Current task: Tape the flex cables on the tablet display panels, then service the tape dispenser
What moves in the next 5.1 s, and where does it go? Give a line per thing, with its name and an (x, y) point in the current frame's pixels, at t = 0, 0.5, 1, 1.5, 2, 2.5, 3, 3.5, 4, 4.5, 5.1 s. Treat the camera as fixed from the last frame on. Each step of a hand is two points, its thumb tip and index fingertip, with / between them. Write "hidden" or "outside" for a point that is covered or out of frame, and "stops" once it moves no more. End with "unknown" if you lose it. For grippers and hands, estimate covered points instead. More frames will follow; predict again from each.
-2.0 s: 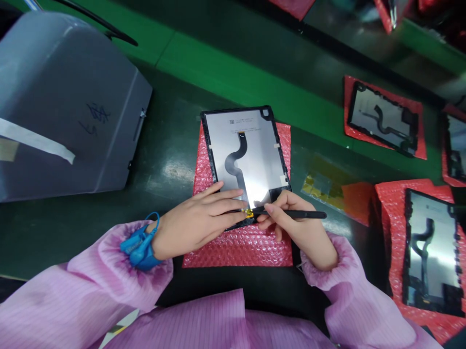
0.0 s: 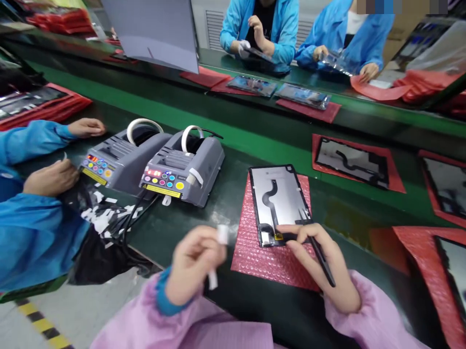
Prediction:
black tweezers: (320, 254) (312, 250) (308, 250) (323, 250) (310, 199) (281, 186) (278, 182) (221, 238) (178, 263) (225, 257) (294, 200)
white tape strip: (218, 254) (268, 265) (270, 269) (269, 264) (267, 223) (261, 200) (264, 208) stops
white tape strip: hidden hidden hidden hidden hidden hidden hidden (109, 229) (125, 222) (189, 256) (267, 195)
left hand: (210, 245)/(211, 242) (278, 262)/(271, 265) (277, 269)/(279, 278) (273, 259)/(274, 266) (250, 231)/(255, 206) (247, 224)/(263, 205) (258, 231)/(277, 214) (116, 244)/(100, 229) (140, 248)/(110, 232) (185, 281)/(176, 264) (229, 233)/(240, 213)
right hand: (289, 245)/(298, 249) (278, 251)/(298, 249) (274, 253)/(293, 249) (286, 261)/(311, 248) (282, 210)/(304, 201) (262, 197)/(277, 187) (259, 186)/(275, 180) (209, 234)/(213, 237) (171, 255)/(165, 253) (185, 267)/(216, 249) (269, 201)/(290, 202)

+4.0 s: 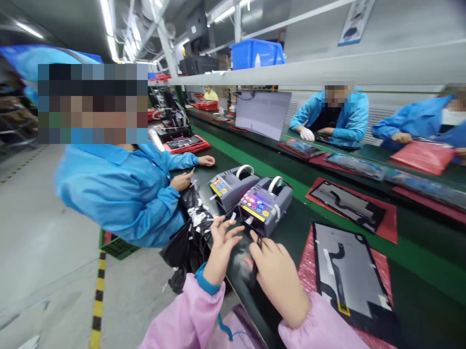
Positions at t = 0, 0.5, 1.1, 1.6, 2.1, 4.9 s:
black tweezers: (256, 262) (304, 270) (374, 254) (369, 238) (387, 256) hidden
tablet display panel with flex cable: (346, 205) (346, 205) (346, 205) (346, 205) (346, 205) (361, 294)
red bubble wrap sleeve: (351, 208) (351, 208) (351, 208) (351, 208) (351, 208) (352, 306)
white tape strip: (232, 217) (271, 259) (343, 240) (339, 236) (336, 243) hidden
left hand: (239, 238)/(224, 219) (261, 278)/(266, 257) (299, 260)/(314, 246) (327, 245)/(341, 246) (328, 259)/(338, 245) (323, 273)/(318, 277)
right hand: (253, 254)/(250, 249) (274, 262)/(293, 263) (348, 244)/(368, 256) (345, 234)/(363, 241) (368, 247)/(392, 255) unknown

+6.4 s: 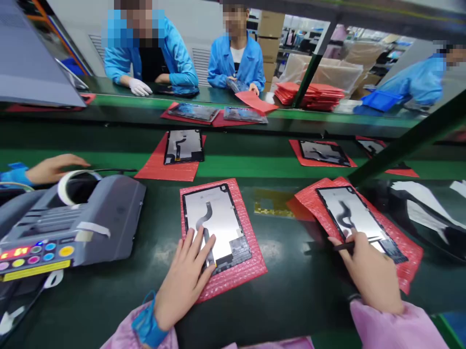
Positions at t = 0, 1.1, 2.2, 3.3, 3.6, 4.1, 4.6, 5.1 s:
black tweezers: (333, 248) (284, 218) (245, 262) (244, 265) (253, 275) (247, 286) (214, 273) (230, 261)
white tape strip: hidden hidden hidden hidden hidden (45, 293) (132, 295) (167, 301)
left hand: (208, 262)/(214, 237) (210, 271)/(220, 239) (199, 276)/(216, 261) (199, 278)/(218, 272) (208, 283)/(223, 270) (32, 300)/(40, 306) (149, 299)/(157, 307) (188, 302)/(194, 306)
right hand: (335, 238)/(344, 235) (271, 210)/(276, 217) (229, 257)/(238, 268) (223, 261)/(235, 271) (238, 260)/(234, 259) (235, 275)/(228, 276) (191, 288)/(202, 281) (199, 288)/(222, 267)

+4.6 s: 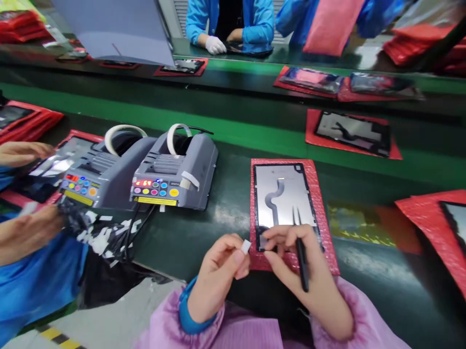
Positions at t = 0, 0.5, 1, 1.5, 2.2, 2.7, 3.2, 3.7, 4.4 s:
black tweezers: (301, 252) (320, 246) (308, 205) (281, 187) (333, 142) (368, 112) (326, 188) (415, 238) (397, 223)
tablet display panel with flex cable: (285, 206) (285, 206) (285, 206) (285, 206) (280, 211) (241, 134) (246, 109) stops
red bubble wrap sleeve: (290, 215) (290, 215) (290, 215) (290, 215) (285, 218) (252, 134) (254, 108) stops
tablet display panel with flex cable: (353, 133) (353, 133) (353, 133) (353, 133) (304, 116) (336, 99) (310, 136) (284, 211) (291, 205)
red bubble wrap sleeve: (352, 135) (352, 135) (352, 135) (352, 135) (298, 120) (327, 116) (307, 142) (295, 199) (290, 199)
white tape strip: (245, 247) (285, 269) (279, 219) (265, 199) (254, 149) (247, 116) stops
left hand: (240, 250)/(242, 258) (270, 267)/(277, 273) (252, 229)/(260, 220) (253, 222)/(269, 216) (273, 263)/(295, 242) (272, 154)/(271, 135) (312, 150)/(301, 143) (272, 209)/(262, 194) (273, 232)/(274, 201)
right hand: (273, 255)/(288, 254) (286, 260)/(304, 248) (277, 215)/(301, 209) (260, 196)/(275, 189) (318, 140)/(318, 137) (363, 117)/(366, 110) (325, 170)/(323, 172) (400, 218)/(391, 222) (372, 204)/(378, 217)

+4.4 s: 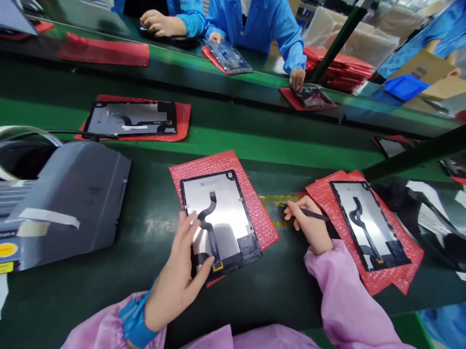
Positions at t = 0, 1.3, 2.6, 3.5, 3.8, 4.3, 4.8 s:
black tweezers: (306, 212) (257, 272) (267, 289) (229, 222) (223, 221) (246, 205) (370, 267)
tablet display panel with flex cable: (218, 221) (219, 226) (219, 226) (219, 226) (219, 226) (213, 225) (212, 138)
red bubble wrap sleeve: (223, 211) (223, 211) (223, 211) (223, 211) (223, 211) (207, 203) (208, 136)
tablet display panel with flex cable: (368, 225) (368, 225) (368, 225) (368, 225) (368, 225) (368, 225) (376, 219)
white tape strip: outside outside outside (187, 255) (184, 251) (212, 207) (250, 146)
left hand: (206, 254)/(198, 221) (209, 287)/(222, 262) (30, 328)/(85, 287) (186, 280)/(202, 265) (193, 258)/(204, 242) (221, 290)/(230, 257) (228, 170)/(223, 153)
right hand: (288, 200)/(295, 209) (229, 265)/(240, 274) (244, 281)/(247, 282) (203, 231)/(226, 226) (195, 229)/(215, 225) (229, 196)/(240, 196) (353, 254)/(360, 254)

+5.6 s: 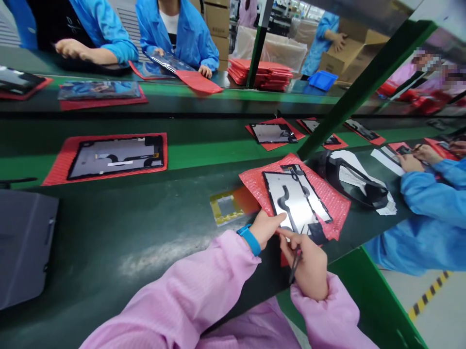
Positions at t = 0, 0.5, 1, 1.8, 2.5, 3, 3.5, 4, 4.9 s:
black tweezers: (295, 264) (272, 215) (254, 200) (210, 257) (206, 257) (204, 257) (206, 257) (217, 251) (158, 296)
tablet display panel with flex cable: (293, 207) (172, 228) stops
red bubble wrap sleeve: (282, 206) (143, 235) (151, 244) stops
left hand: (289, 211)/(283, 211) (156, 235)/(157, 233) (142, 290)/(133, 256) (164, 292)/(175, 262) (165, 290)/(175, 263) (164, 290)/(175, 262) (164, 290)/(179, 271) (180, 294)/(184, 263) outside
right hand: (285, 236)/(293, 249) (257, 205)/(260, 205) (238, 198)/(246, 201) (187, 261)/(199, 266) (181, 264)/(193, 267) (178, 262)/(193, 266) (181, 263)/(193, 265) (204, 246)/(199, 247) (125, 314)/(134, 302)

